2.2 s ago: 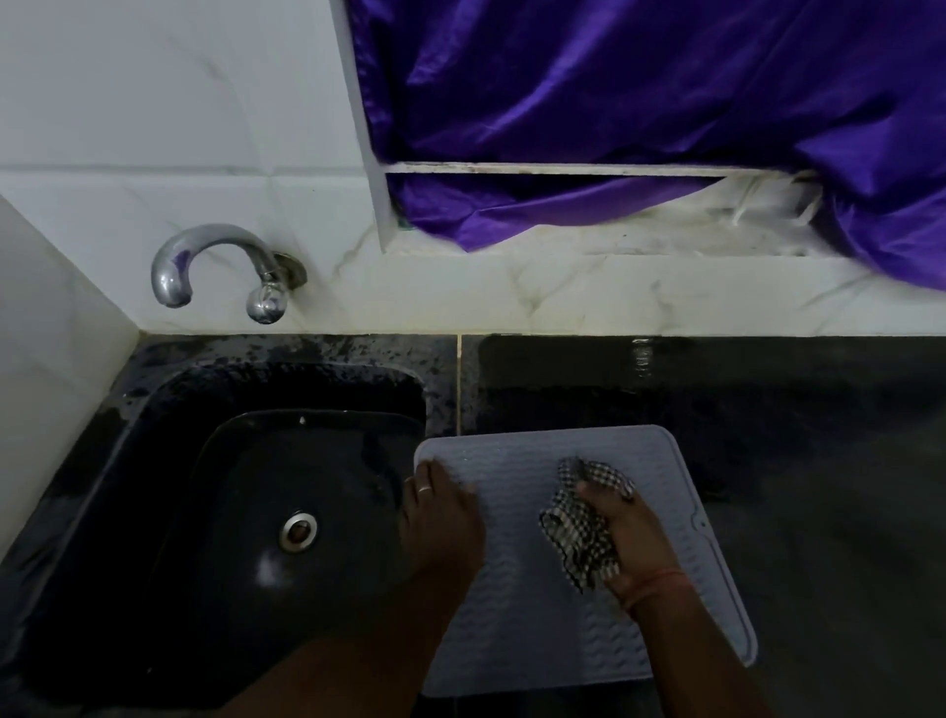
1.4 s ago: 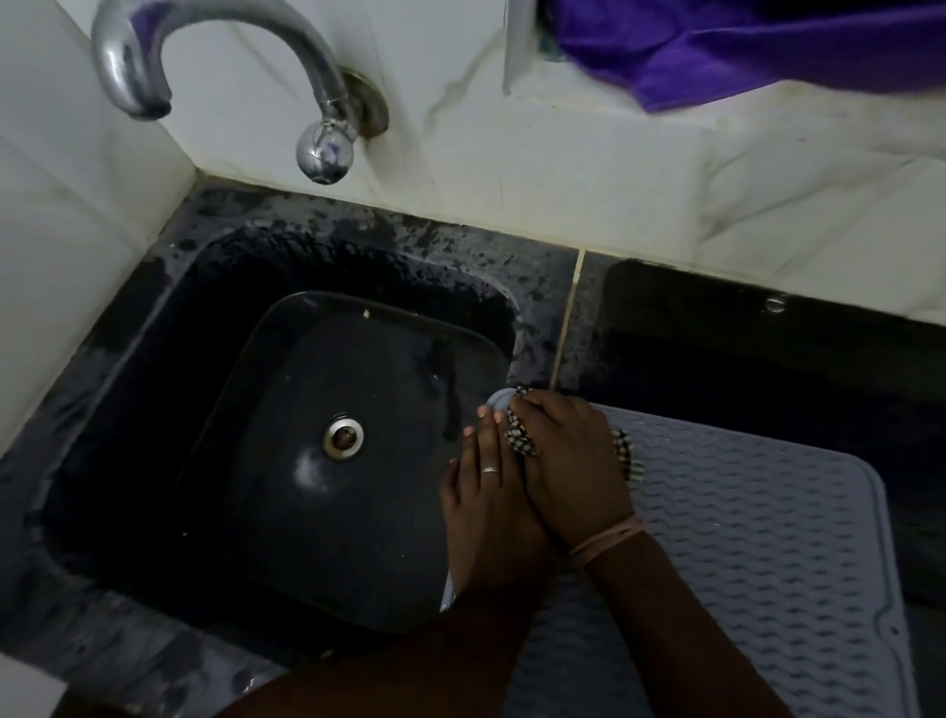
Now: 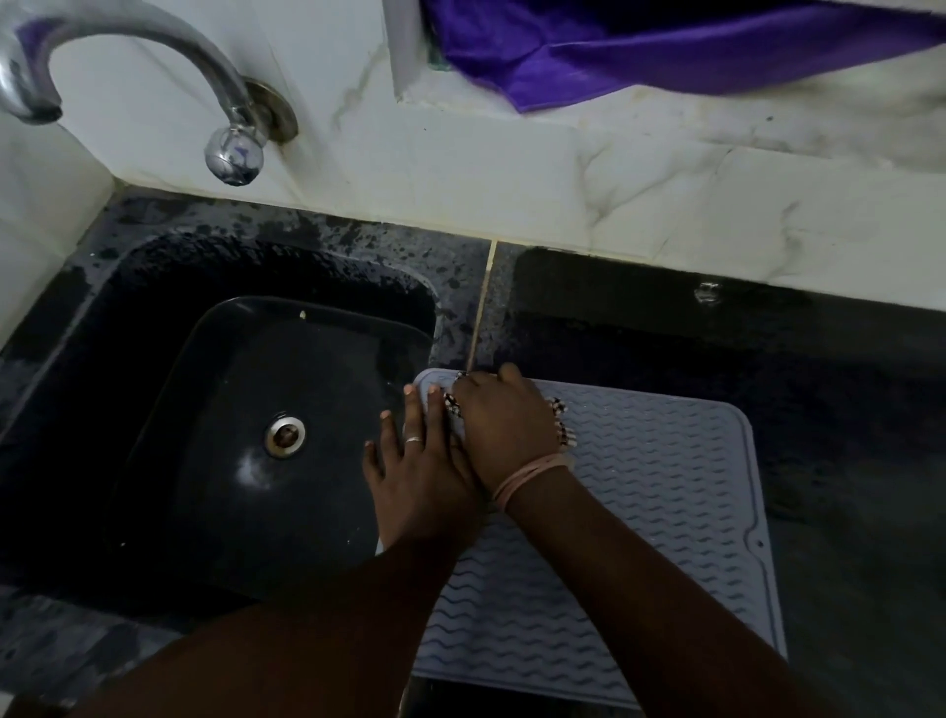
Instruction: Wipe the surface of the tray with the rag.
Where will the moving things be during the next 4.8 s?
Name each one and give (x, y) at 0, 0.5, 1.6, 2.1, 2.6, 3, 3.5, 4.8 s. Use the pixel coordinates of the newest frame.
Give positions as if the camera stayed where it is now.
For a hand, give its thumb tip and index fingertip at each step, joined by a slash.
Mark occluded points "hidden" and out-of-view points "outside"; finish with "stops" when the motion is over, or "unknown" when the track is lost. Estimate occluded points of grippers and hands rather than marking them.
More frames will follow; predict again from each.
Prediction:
black-and-white checkered rag: (506, 417) (555, 419) (710, 438) (627, 442) (733, 463) (753, 464) (674, 450) (722, 432)
left hand: (460, 436)/(430, 387) (455, 436)/(431, 385) (495, 416)/(475, 377) (494, 419)/(476, 379) (496, 418)/(478, 378) (496, 419)/(477, 380) (496, 424)/(479, 382) (485, 528)/(470, 404)
right hand: (455, 413)/(463, 400) (540, 423)/(524, 409) (681, 433)/(660, 419) (610, 424)/(597, 412) (700, 449)/(695, 437) (731, 449)/(725, 436) (652, 430)/(635, 421) (712, 435)/(711, 422)

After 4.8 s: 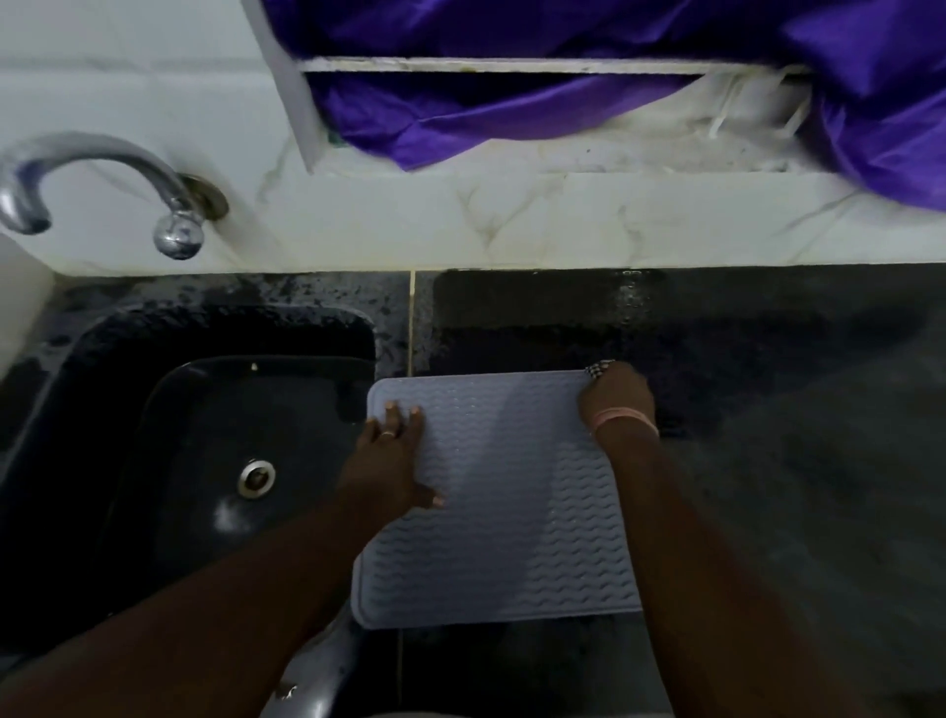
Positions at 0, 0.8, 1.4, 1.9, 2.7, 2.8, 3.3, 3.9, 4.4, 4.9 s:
black-and-white checkered rag: (609, 382) (419, 413) (485, 407) (407, 409) (526, 413) (547, 418) (660, 427) (535, 409) (408, 409) (556, 417)
left hand: (444, 500)/(413, 404) (410, 477)/(375, 395) (423, 480)/(389, 407) (410, 473)/(380, 411) (427, 483)/(374, 395) (429, 482)/(375, 393) (435, 487)/(381, 396) (434, 488)/(382, 395) (417, 477)/(375, 408) (432, 487)/(379, 395)
right hand: (601, 385)/(602, 378) (393, 405)/(413, 394) (473, 407)/(466, 386) (386, 407)/(394, 396) (498, 403)/(496, 385) (522, 410)/(520, 390) (630, 409)/(632, 397) (528, 410)/(529, 406) (385, 408)/(392, 391) (532, 410)/(521, 392)

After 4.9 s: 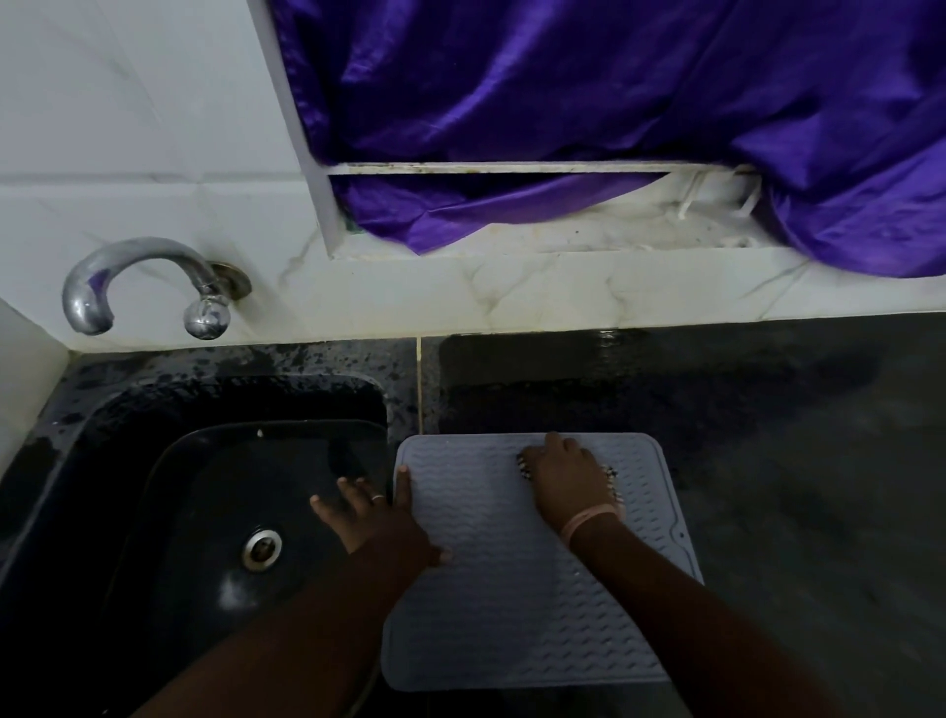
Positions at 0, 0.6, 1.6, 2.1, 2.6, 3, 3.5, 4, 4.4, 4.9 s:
black-and-white checkered rag: (566, 474) (672, 491) (450, 493) (451, 489) (553, 495) (472, 484) (397, 463) (472, 442) (466, 488) (405, 458)
left hand: (453, 550)/(398, 460) (456, 550)/(403, 460) (431, 533)/(402, 461) (437, 532)/(400, 462) (452, 549)/(399, 459) (450, 546)/(393, 463) (429, 534)/(391, 484) (453, 550)/(370, 472) (451, 549)/(381, 468) (448, 550)/(382, 472)
right hand: (544, 468)/(532, 450) (652, 469)/(656, 467) (433, 485)/(441, 467) (418, 482)/(424, 473) (530, 484)/(527, 466) (464, 484)/(465, 468) (380, 469)/(393, 462) (464, 414)/(447, 417) (456, 457)/(450, 457) (393, 469)/(394, 474)

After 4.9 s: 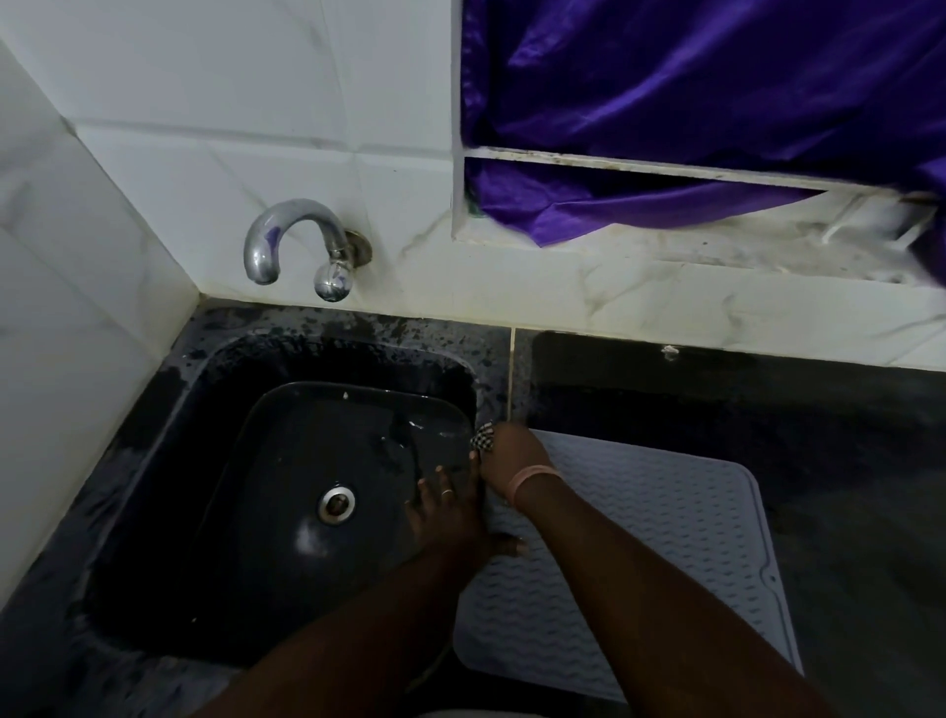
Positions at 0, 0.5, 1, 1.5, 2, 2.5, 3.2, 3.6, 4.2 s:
black-and-white checkered rag: (494, 446) (562, 446) (529, 499) (496, 485) (538, 474) (563, 521) (556, 511) (558, 515) (514, 477)
left hand: (530, 544)/(469, 456) (532, 544)/(467, 452) (479, 489)/(467, 453) (468, 509)/(463, 492) (485, 508)/(475, 472) (544, 491)/(551, 493) (474, 480)/(490, 479) (446, 474)/(408, 454) (496, 504)/(488, 450)
right hand: (481, 454)/(480, 460) (552, 420)/(534, 425) (523, 463)/(517, 470) (480, 451)/(472, 455) (537, 443)/(519, 445) (550, 481)/(570, 467) (538, 479)/(540, 454) (544, 484)/(542, 463) (486, 486)/(495, 463)

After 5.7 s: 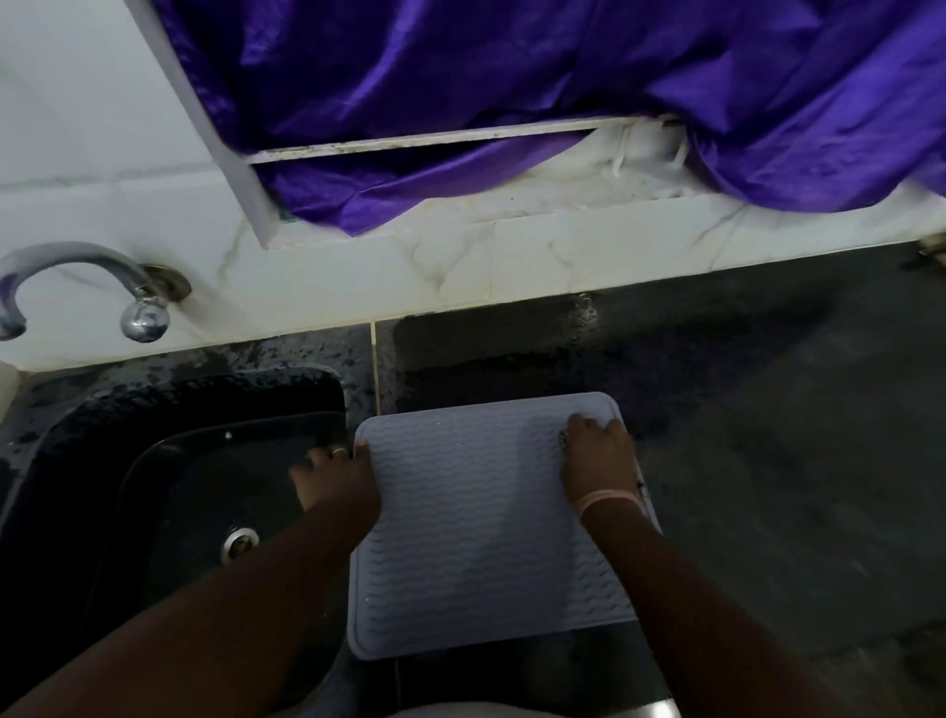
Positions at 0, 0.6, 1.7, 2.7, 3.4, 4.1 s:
black-and-white checkered rag: (596, 456) (547, 460) (460, 475) (501, 463) (495, 464) (632, 453)
right hand: (580, 450)/(578, 426) (527, 449)/(524, 430) (438, 466)/(450, 448) (491, 452)/(498, 442) (489, 467)/(472, 449) (608, 436)/(618, 433)

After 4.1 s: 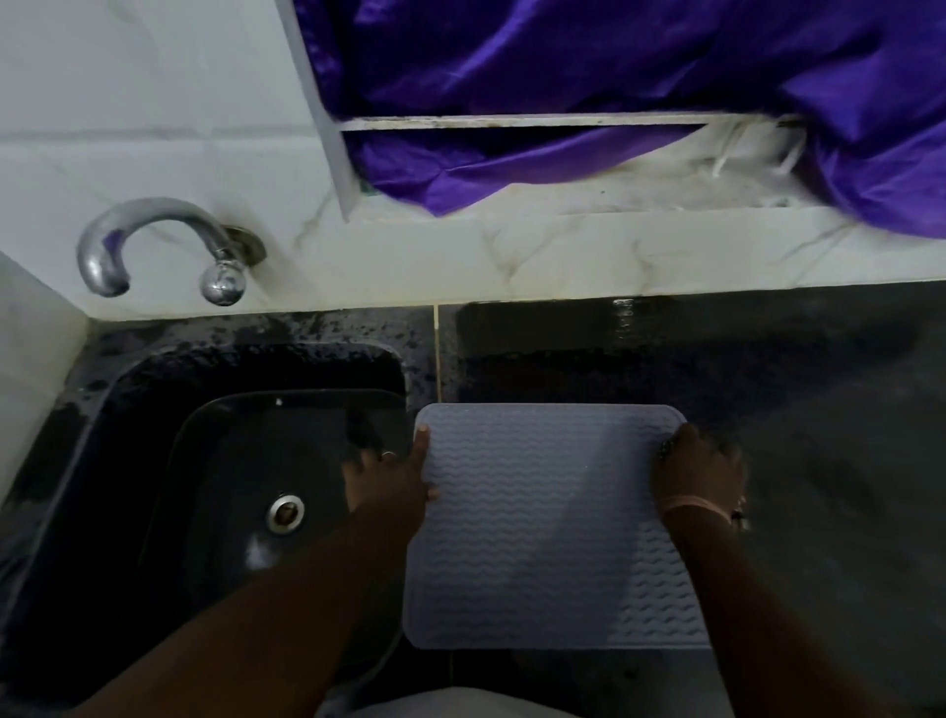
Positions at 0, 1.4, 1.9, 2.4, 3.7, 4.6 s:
black-and-white checkered rag: (701, 474) (498, 473) (478, 474) (474, 473) (561, 468) (600, 456)
left hand: (436, 480)/(422, 418) (433, 482)/(413, 418) (438, 480)/(421, 419) (439, 482)/(421, 419) (477, 500)/(466, 418) (477, 499)/(467, 420)
right hand: (676, 453)/(686, 451) (497, 485)/(478, 460) (465, 493)/(459, 468) (461, 486)/(461, 456) (562, 480)/(555, 449) (591, 460)/(607, 452)

